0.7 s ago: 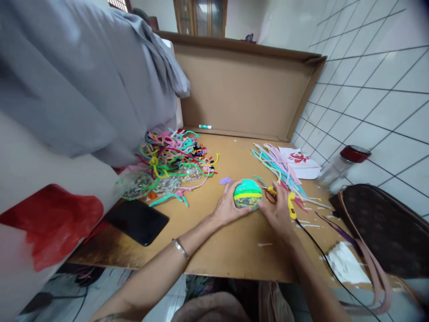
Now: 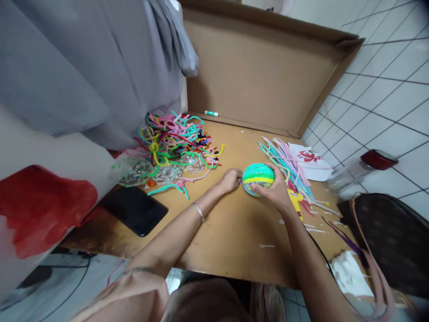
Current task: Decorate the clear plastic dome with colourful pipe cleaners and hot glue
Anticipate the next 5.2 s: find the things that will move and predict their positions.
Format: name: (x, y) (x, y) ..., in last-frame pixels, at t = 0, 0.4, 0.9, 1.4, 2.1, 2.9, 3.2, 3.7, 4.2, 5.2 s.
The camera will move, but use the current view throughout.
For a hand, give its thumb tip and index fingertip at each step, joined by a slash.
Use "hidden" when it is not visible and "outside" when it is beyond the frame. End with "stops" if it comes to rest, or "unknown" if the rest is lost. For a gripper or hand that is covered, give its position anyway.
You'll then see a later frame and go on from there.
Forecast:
clear plastic dome wrapped with green and yellow pipe cleaners: (258, 179) (247, 179) stops
left hand: (239, 180)/(243, 183) (239, 170)/(245, 169) (234, 168)/(238, 166) (241, 188)/(240, 169) (243, 186)/(238, 171) (242, 183)/(239, 169) (243, 183)/(239, 169) (242, 181)/(240, 171) (241, 176)/(238, 169) (242, 182)/(237, 168)
right hand: (251, 185)/(264, 165) (240, 185)/(254, 165) (250, 194)/(266, 168) (251, 187)/(256, 170) (256, 183)/(259, 170) (257, 182)/(258, 171) (257, 182)/(258, 172) (259, 182)/(261, 172) (260, 178)/(255, 173) (257, 183)/(258, 173)

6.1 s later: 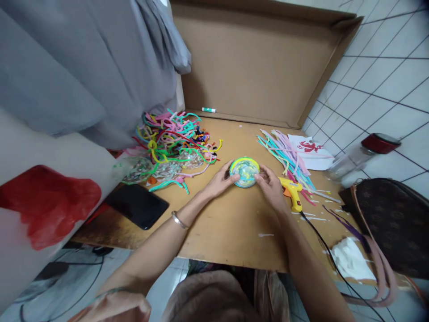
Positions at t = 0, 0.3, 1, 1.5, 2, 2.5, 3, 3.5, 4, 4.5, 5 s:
right hand: (254, 175)/(256, 165) (256, 174)/(256, 166) (276, 170)/(268, 175) (264, 173)/(263, 182) (265, 174)/(266, 189) (256, 179)/(252, 182) (250, 182)/(251, 192) (258, 181)/(251, 178) (271, 170)/(267, 177) (306, 159)/(303, 148) (313, 151)/(309, 152)

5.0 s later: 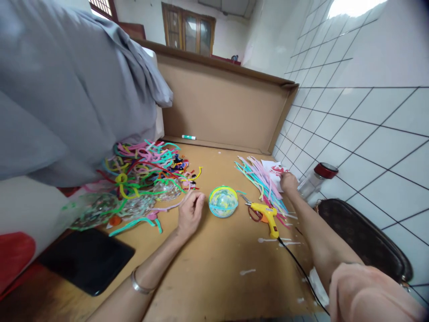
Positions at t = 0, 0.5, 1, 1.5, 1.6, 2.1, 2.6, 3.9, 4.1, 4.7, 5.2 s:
light pink pipe cleaner: (278, 186) (182, 196) (199, 191) (206, 203) (216, 205) (217, 205) (215, 203) (218, 207) (219, 207) (222, 217) (223, 217)
left hand: (202, 197)/(204, 201) (213, 213)/(225, 204) (194, 193)/(197, 188) (203, 201)/(206, 194) (212, 208)/(214, 201) (216, 210)/(219, 207) (213, 207)/(214, 205) (215, 209)/(216, 206) (215, 209)/(216, 207) (214, 211)/(216, 213) (217, 212)/(218, 212)
right hand: (281, 175)/(279, 176) (219, 207)/(214, 214) (209, 200)/(204, 197) (227, 214)/(218, 211) (232, 213)/(224, 210) (235, 212)/(232, 209) (237, 212)/(234, 212) (229, 223)/(230, 221) (231, 221)/(232, 219) (231, 216)/(236, 215) (233, 215)/(238, 213)

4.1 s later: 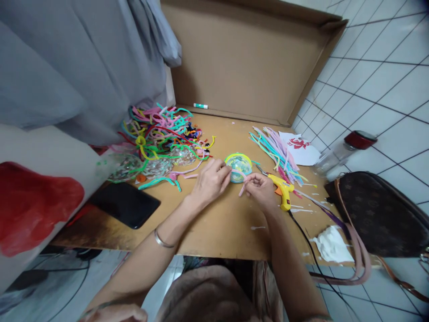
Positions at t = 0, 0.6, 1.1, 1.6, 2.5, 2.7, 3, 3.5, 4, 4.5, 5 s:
light pink pipe cleaner: (233, 171) (236, 180) (237, 180) (238, 179) (239, 180) (240, 179) (241, 178) (240, 178) (241, 177) stops
right hand: (246, 184)/(246, 183) (246, 179)/(251, 179) (247, 179)/(252, 178) (248, 178)/(253, 179) (249, 181)/(253, 180) (248, 180)/(254, 179) (248, 180)/(253, 180) (247, 180)/(252, 180) (249, 180)/(253, 179) (247, 176)/(249, 176) (235, 179)/(236, 183)

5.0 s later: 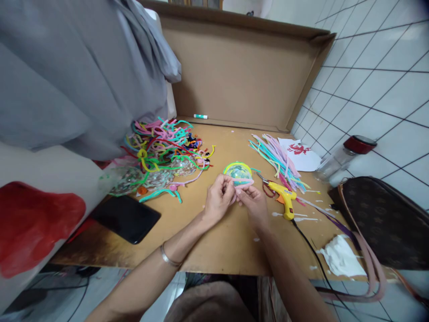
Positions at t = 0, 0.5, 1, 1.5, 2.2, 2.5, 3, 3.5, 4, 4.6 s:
left hand: (232, 183)/(232, 185) (232, 182)/(231, 186) (234, 182)/(232, 184) (234, 181)/(232, 184) (234, 181)/(235, 183) (237, 183)/(236, 182) (236, 182)/(234, 183) (241, 186)/(240, 191) (236, 184)/(235, 190) (236, 182)/(234, 190)

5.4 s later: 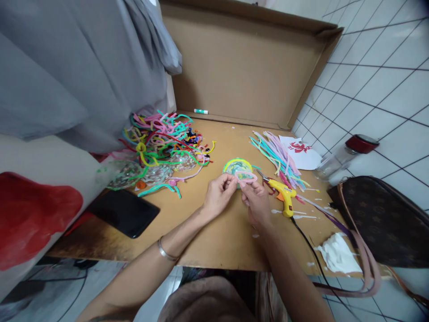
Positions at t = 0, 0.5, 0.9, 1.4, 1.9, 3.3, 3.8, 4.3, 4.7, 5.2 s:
light pink pipe cleaner: (245, 180) (246, 180) (245, 181) (245, 180) (245, 182) (245, 180) (242, 178) (239, 175) stops
right hand: (240, 181)/(241, 184) (243, 182)/(244, 187) (243, 182)/(244, 189) (243, 183)/(243, 190) (241, 184)/(241, 189) (240, 184)/(238, 192) (237, 186)/(236, 187) stops

